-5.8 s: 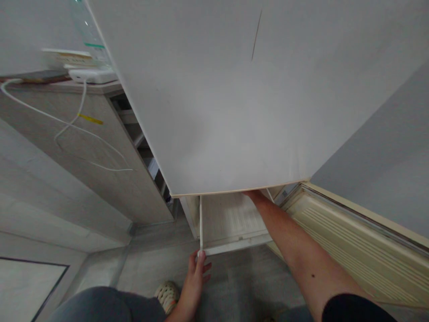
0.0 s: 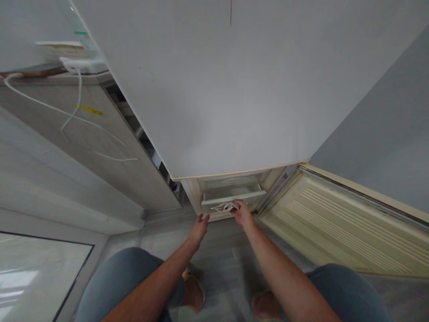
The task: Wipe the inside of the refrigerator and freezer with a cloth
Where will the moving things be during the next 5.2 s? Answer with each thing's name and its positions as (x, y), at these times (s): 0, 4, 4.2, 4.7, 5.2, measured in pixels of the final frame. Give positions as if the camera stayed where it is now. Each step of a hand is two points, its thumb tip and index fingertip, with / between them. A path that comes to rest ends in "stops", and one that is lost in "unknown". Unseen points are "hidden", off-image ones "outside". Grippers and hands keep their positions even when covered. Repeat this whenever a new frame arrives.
white cleaning cloth: (224, 207) (253, 195) (259, 210) (235, 207) (210, 199)
white plastic freezer drawer: (233, 194) (237, 215) (236, 213) (234, 212) (239, 213)
left hand: (208, 215)/(205, 214) (212, 243)/(210, 240) stops
right hand: (235, 200)/(237, 200) (254, 202)/(253, 200) (269, 218)/(267, 217) (244, 208)/(239, 205) (212, 201)/(210, 200)

